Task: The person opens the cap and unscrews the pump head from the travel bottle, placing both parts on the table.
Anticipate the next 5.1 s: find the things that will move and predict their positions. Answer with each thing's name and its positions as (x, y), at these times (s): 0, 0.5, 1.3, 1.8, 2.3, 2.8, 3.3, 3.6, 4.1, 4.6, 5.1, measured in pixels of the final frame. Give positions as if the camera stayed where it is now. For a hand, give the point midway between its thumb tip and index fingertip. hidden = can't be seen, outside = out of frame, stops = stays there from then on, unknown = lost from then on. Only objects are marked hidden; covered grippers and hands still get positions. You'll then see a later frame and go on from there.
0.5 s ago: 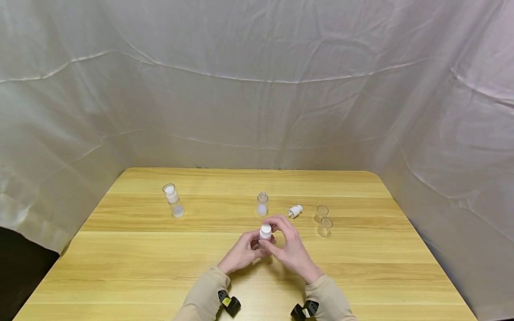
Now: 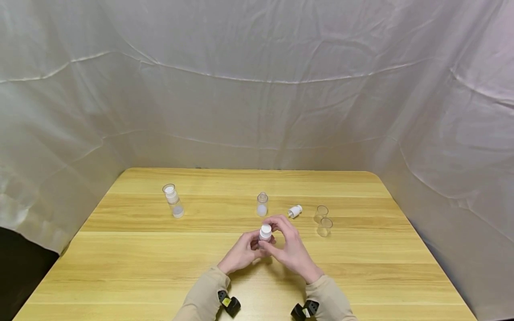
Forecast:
white pump head: (266, 232) (267, 231) (267, 228) (273, 220) (286, 218) (292, 223) (294, 224) stops
right hand: (263, 234) (265, 234) (267, 227) (274, 220) (287, 218) (296, 222) (297, 222) (296, 222) (297, 222) stops

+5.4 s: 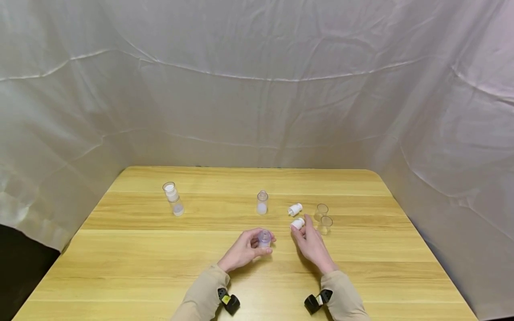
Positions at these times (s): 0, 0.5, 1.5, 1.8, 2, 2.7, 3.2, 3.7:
clear travel bottle body: (264, 239) (263, 238) (263, 216) stops
left hand: (275, 244) (274, 241) (265, 218) (265, 216) stops
right hand: (300, 221) (299, 223) (297, 233) stops

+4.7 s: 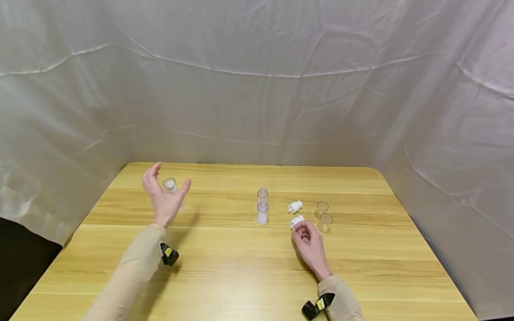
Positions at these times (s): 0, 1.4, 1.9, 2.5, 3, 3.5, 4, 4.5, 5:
clear travel bottle body: (181, 205) (174, 201) (177, 201) (208, 205) (235, 219) (252, 229) (262, 235) stops
white pump head: (170, 186) (171, 189) (173, 189) (204, 192) (232, 205) (252, 215) (262, 223) stops
clear plastic cap: (169, 184) (170, 185) (172, 184) (202, 188) (232, 201) (251, 210) (262, 218) stops
left hand: (178, 171) (180, 198) (184, 197) (215, 201) (241, 215) (259, 227) (267, 234) stops

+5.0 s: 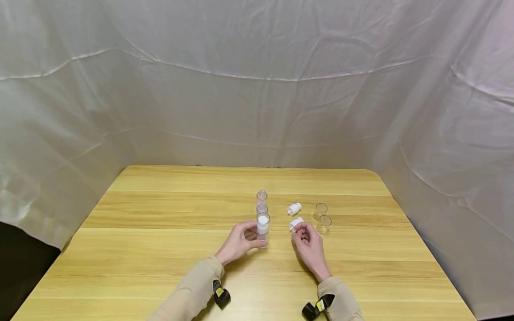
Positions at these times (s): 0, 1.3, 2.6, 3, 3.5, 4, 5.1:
clear plastic cap: (263, 219) (264, 220) (263, 221) (263, 221) (264, 220) (269, 214) (301, 216)
right hand: (295, 232) (277, 213) (260, 224) (260, 224) (261, 221) (267, 215) (299, 217)

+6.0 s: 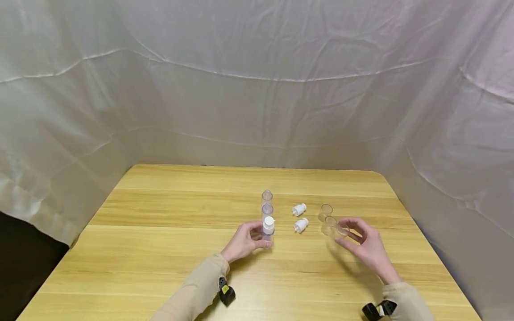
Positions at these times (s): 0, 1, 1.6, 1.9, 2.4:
clear plastic cap: (341, 231) (337, 241) stops
right hand: (340, 231) (334, 240) (334, 238) (335, 231) unknown

